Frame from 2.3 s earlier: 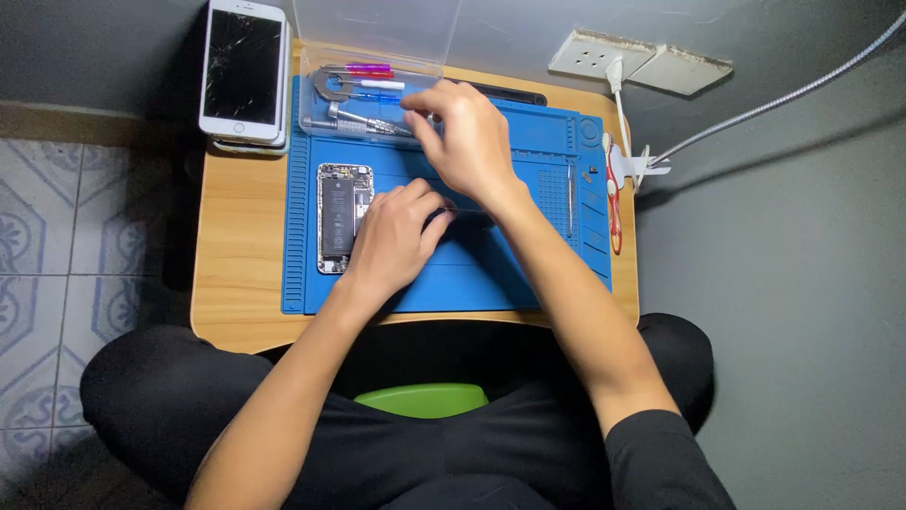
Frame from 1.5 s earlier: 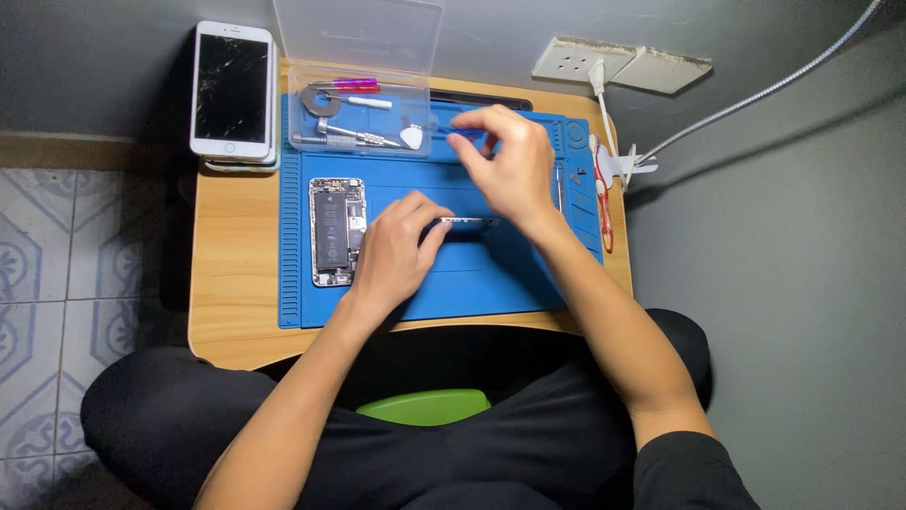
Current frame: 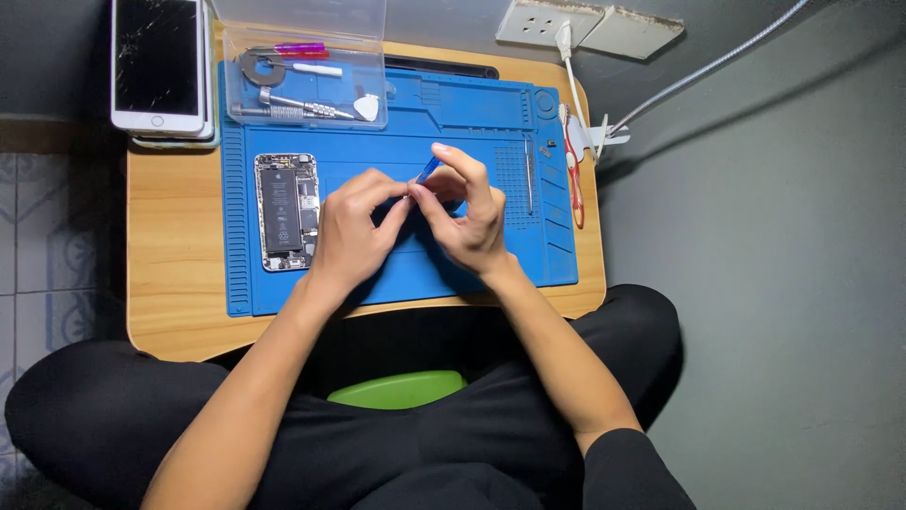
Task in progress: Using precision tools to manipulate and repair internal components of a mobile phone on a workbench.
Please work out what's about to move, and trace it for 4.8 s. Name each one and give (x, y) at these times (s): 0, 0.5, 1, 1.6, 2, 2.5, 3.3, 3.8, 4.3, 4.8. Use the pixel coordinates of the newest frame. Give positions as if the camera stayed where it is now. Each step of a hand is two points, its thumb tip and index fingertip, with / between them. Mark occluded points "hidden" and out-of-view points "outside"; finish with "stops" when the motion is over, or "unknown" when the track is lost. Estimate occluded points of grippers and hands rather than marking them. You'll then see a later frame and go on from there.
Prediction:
blue-handled screwdriver: (426, 171) (420, 173) (420, 172) (418, 174) (413, 181) stops
right hand: (411, 187)/(434, 148) (412, 184)/(426, 149) (410, 183)/(427, 149) (409, 185)/(421, 153) (401, 190)/(408, 164) stops

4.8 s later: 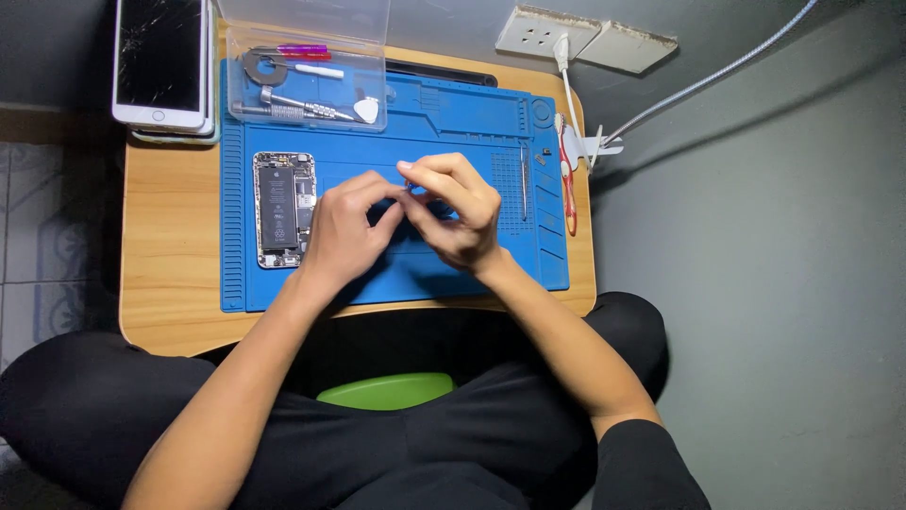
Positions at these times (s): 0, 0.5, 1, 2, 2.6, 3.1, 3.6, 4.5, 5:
blue-handled screwdriver: (406, 181) (410, 175) (404, 182) (425, 167) (497, 153) (486, 160) (481, 162) (456, 180) (479, 154)
detached phone screen assembly: (403, 203) (406, 203) (402, 202) (407, 202) (408, 214) (402, 223) stops
left hand: (402, 198)/(409, 200) (404, 201)/(408, 199) (404, 200)/(404, 202) (405, 201)/(407, 198) (404, 195)/(410, 189) (422, 252)/(406, 199) (414, 251)/(404, 199) (420, 210)/(422, 204) (416, 211)/(423, 208)
right hand: (401, 187)/(400, 165) (410, 178)/(400, 160) (404, 183)/(395, 167) (425, 176)/(424, 145) (508, 147)/(522, 116) (493, 151)/(505, 130) (488, 152)/(499, 133) (456, 173)/(468, 151) (484, 146)/(494, 148)

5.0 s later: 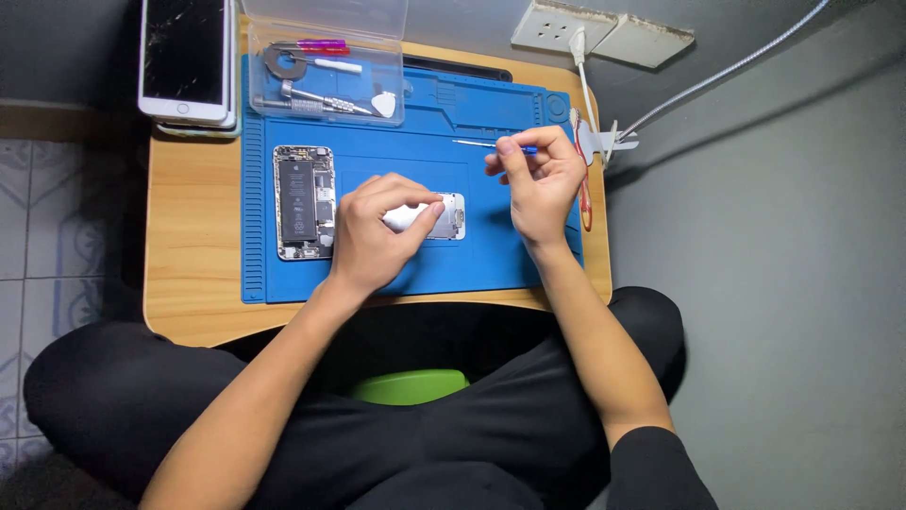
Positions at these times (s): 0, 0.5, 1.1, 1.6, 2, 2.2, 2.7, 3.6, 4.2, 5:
blue-handled screwdriver: (498, 146) (353, 82) (322, 76) hidden hidden hidden hidden (315, 78) stops
metal tweezers: (537, 176) (537, 176) (537, 176) (537, 176) (537, 176) (537, 176) (537, 176) (540, 174) (519, 202) (504, 193)
silver precision screwdriver: (327, 101) (327, 101) (327, 101) (327, 101) (327, 101) (315, 90) (293, 90) (305, 97) stops
right hand: (503, 138)/(513, 140) (358, 86)/(353, 86) (322, 80)/(320, 69) (302, 69)/(299, 58) (296, 81)/(297, 77) (295, 109)/(294, 93) (274, 113)/(263, 88) (542, 166)/(549, 169) (520, 180)/(517, 182) (517, 193)/(511, 183)

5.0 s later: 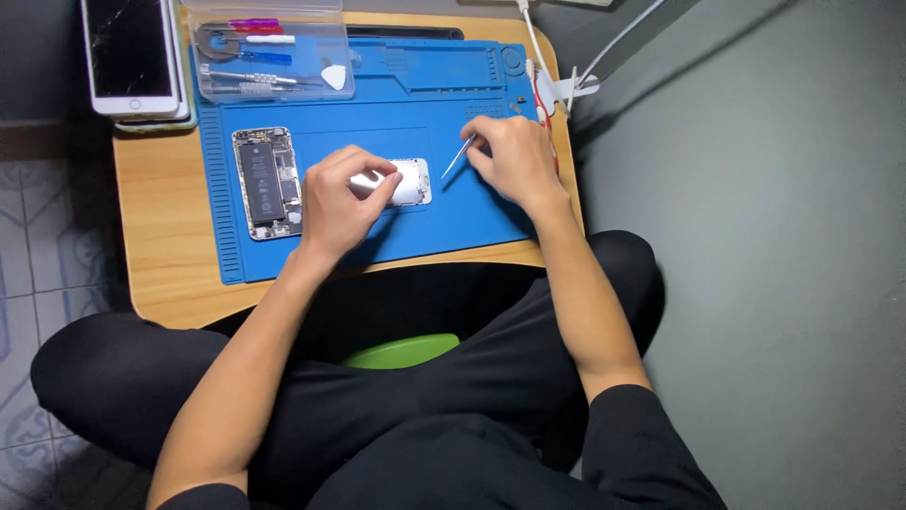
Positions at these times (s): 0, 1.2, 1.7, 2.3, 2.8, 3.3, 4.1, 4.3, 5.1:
metal tweezers: (463, 152) (480, 133) (481, 131) (464, 157) (457, 159) (451, 160) (450, 158) (449, 159) (501, 88)
left hand: (396, 173)/(395, 174) (394, 179)/(395, 177) (394, 180)/(396, 177) (394, 177)/(398, 176) (397, 174)/(399, 173) (397, 175)/(401, 174) (397, 175)/(401, 175) (397, 176)/(400, 172) (388, 203)/(378, 168)
right hand: (476, 150)/(468, 140) (466, 129)/(475, 137) (469, 129)/(479, 151) (446, 151)/(440, 161) (435, 162)/(427, 169) (428, 163)/(424, 170) (427, 164)/(423, 171) (426, 162)/(421, 171) (478, 87)/(477, 96)

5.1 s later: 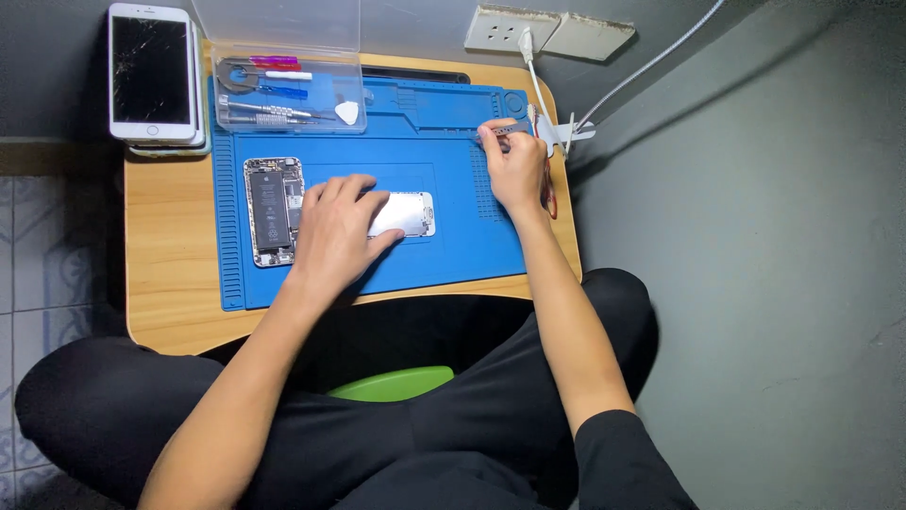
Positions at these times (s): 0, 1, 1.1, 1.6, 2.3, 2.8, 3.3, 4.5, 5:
detached phone screen assembly: (386, 214) (386, 214) (386, 214) (385, 212) (390, 214) (398, 213) (413, 203) (416, 210) (404, 216)
metal tweezers: (507, 129) (498, 119) (498, 118) (531, 144) (503, 162) stops
left hand: (393, 233)/(384, 199) (392, 233)/(379, 184) (392, 233)/(379, 184) (393, 234)/(376, 190) (395, 235)/(389, 192) (400, 207)/(400, 203) (405, 202)/(402, 200) (405, 211)/(407, 208) (407, 214)/(411, 211)
right hand: (484, 127)/(482, 135) (475, 120)/(474, 124) (477, 121)/(475, 124) (515, 135)/(513, 124) (503, 171)/(501, 152) (448, 183)/(441, 174) (428, 195)/(423, 199) (427, 215)/(427, 205) (410, 145)/(401, 144)

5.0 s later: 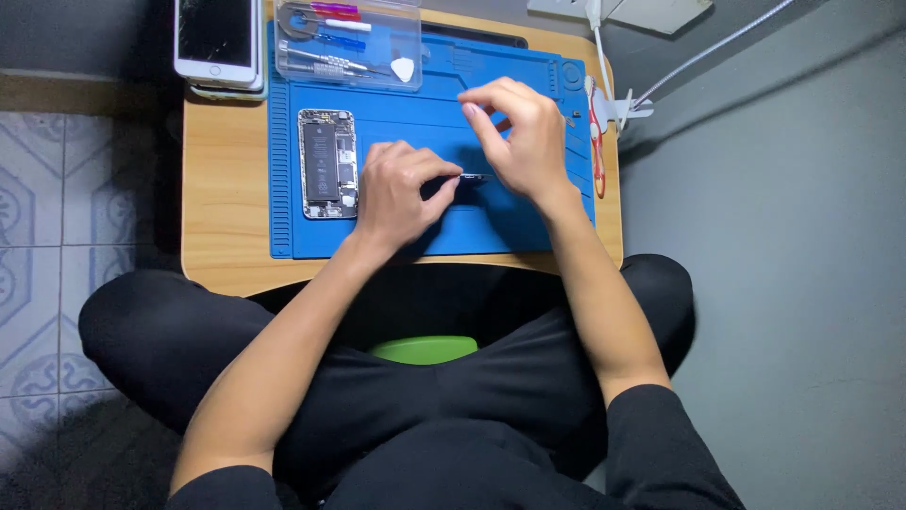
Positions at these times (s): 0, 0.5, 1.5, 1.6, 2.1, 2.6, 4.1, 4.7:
blue-handled screwdriver: (334, 40) (345, 35) (505, 136) (501, 140) (508, 128) (484, 145) (476, 150) (475, 154)
right hand: (469, 104)/(459, 102) (352, 42)/(359, 41) (501, 134)/(510, 110) (496, 133)/(502, 117) (497, 137)/(519, 107) (469, 158)/(497, 125) (462, 161)/(484, 134) (464, 153)/(474, 144)

